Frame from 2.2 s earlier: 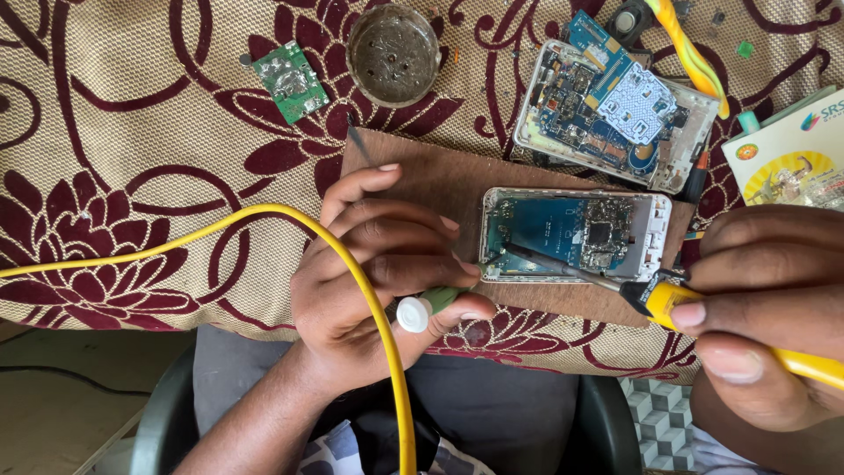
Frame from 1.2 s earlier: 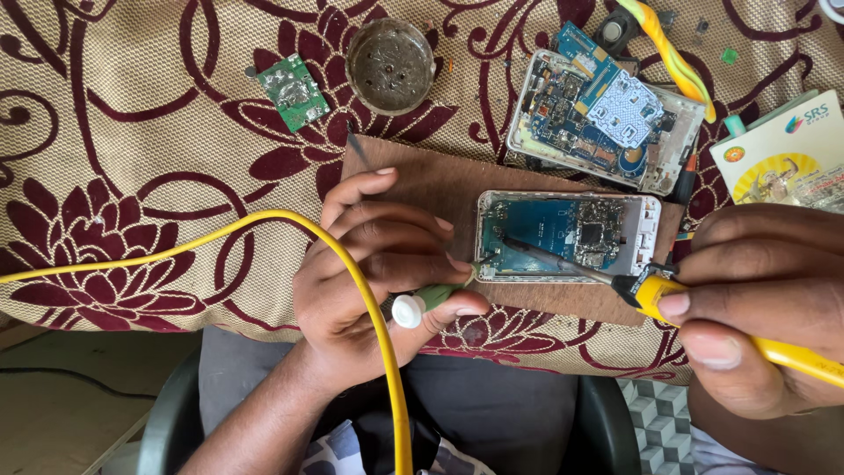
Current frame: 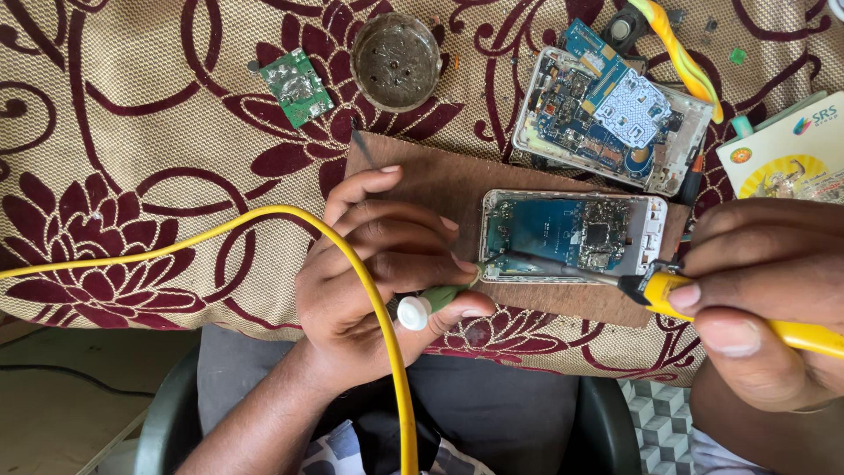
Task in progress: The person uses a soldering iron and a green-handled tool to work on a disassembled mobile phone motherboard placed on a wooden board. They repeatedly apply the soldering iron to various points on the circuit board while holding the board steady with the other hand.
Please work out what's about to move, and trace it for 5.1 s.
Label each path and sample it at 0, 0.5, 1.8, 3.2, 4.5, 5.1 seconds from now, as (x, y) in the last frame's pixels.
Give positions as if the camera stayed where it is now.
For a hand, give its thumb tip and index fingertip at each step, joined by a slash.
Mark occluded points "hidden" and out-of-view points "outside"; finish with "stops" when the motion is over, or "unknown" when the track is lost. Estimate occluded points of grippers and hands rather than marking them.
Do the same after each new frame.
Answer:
yellow soldering iron: (667, 294) (669, 297) (649, 335) (653, 333) stops
right hand: (709, 319)/(685, 283) (705, 325)/(685, 292) (649, 386)/(655, 344) (661, 387)/(665, 344) (665, 383)/(664, 342) (675, 381)/(668, 342)

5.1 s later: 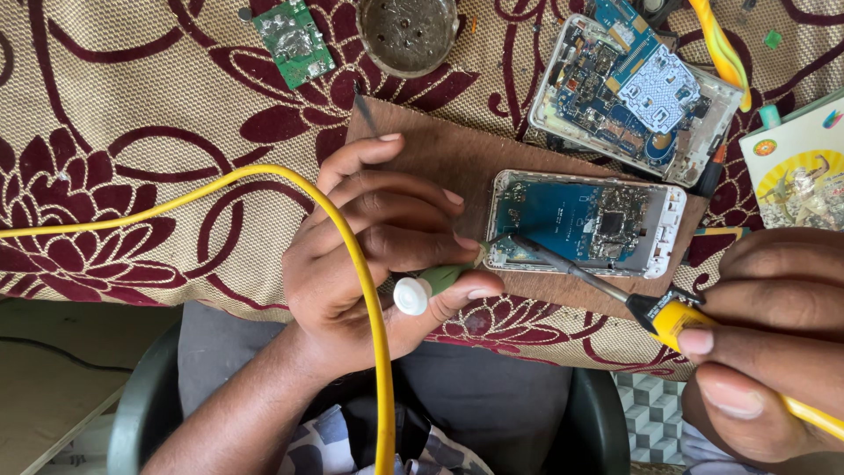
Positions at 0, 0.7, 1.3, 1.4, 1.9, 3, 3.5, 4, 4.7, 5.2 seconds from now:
yellow soldering iron: (679, 323) (681, 326) (684, 322) (686, 324) (686, 319) (691, 320) (695, 321) (723, 263) (722, 272) (731, 270)
right hand: (699, 379)/(690, 337) (701, 382)/(692, 340) (708, 379)/(693, 333) (708, 376)/(696, 334) (713, 365)/(695, 327) (733, 371)/(701, 331) (725, 362)/(718, 332) (805, 262)/(771, 265) (796, 284)/(759, 283) (804, 278)/(761, 272)

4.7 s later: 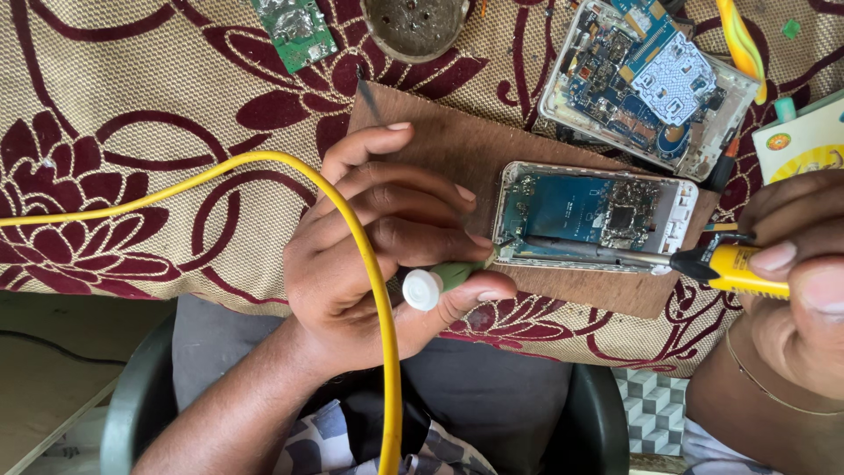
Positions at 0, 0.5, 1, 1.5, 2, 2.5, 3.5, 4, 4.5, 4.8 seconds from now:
right hand: (809, 280)/(768, 279) (815, 274)/(770, 267) (803, 285)/(762, 275) (804, 301)/(763, 278) (804, 300)/(765, 280) (791, 299)/(754, 279) (795, 297)/(753, 273) (795, 291)/(754, 271) stops

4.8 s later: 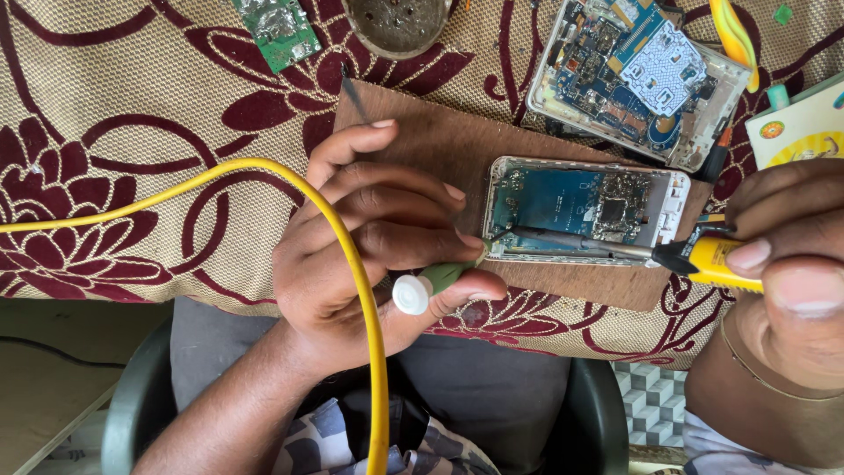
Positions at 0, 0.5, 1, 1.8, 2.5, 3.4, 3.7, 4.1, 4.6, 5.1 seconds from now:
yellow soldering iron: (713, 260) (717, 262) (712, 260) (715, 263) (716, 256) (722, 266) (724, 265) (726, 258) (722, 270) (729, 275)
right hand: (789, 281)/(747, 262) (788, 287)/(752, 269) (784, 284)/(754, 270) (785, 285)/(751, 268) (788, 280)/(751, 261) (797, 283)/(754, 264) (803, 286)/(753, 263) (801, 283)/(759, 261) (791, 298)/(758, 277) (799, 296)/(761, 275)

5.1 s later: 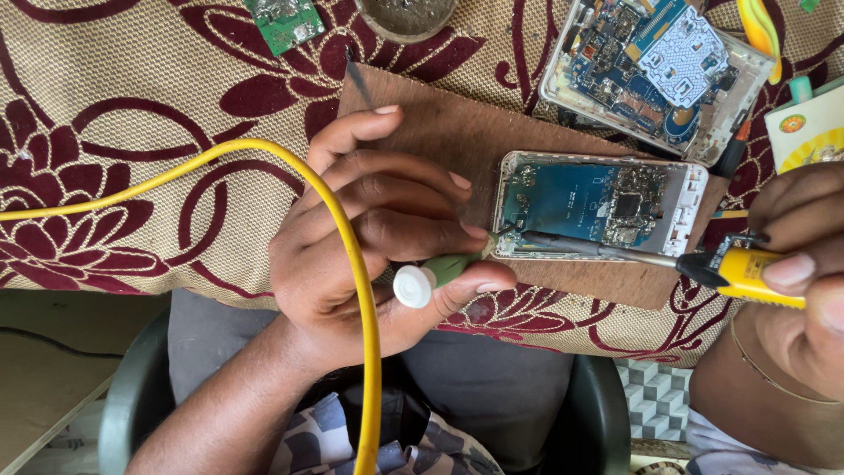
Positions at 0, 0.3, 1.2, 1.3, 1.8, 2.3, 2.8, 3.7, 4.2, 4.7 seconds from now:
left hand: (513, 285)/(463, 254) (514, 286)/(464, 255) (516, 289)/(466, 253) (518, 288)/(468, 253) (517, 289)/(470, 251) (515, 281)/(470, 249) (508, 275)/(465, 248) (513, 273)/(465, 247) (514, 277)/(465, 245) (540, 272)/(486, 236)
right hand: (818, 297)/(777, 274) (818, 293)/(774, 273) (814, 281)/(775, 266) (809, 283)/(774, 266) (815, 282)/(782, 272) (811, 289)/(775, 275) (815, 270)/(782, 264) (823, 272)/(788, 263) (820, 277)/(785, 272) (829, 296)/(789, 275)

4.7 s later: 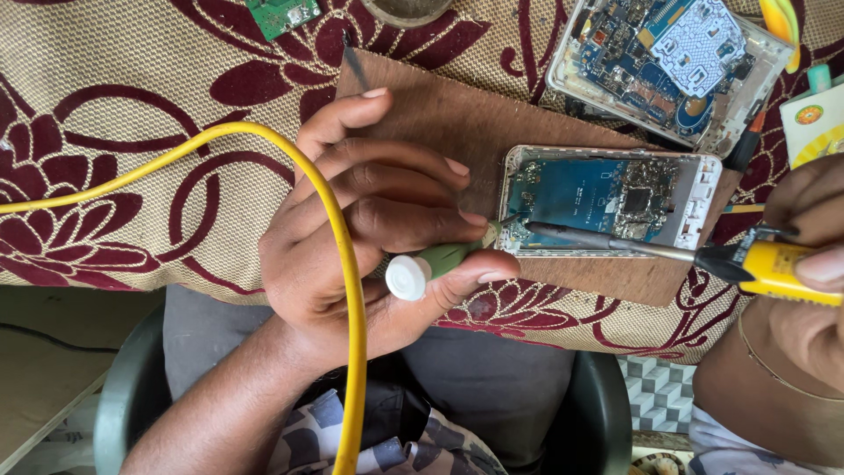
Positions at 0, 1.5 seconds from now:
left hand: (543, 268)/(486, 230) (525, 272)/(474, 235)
right hand: (842, 291)/(800, 270) outside/(800, 278)

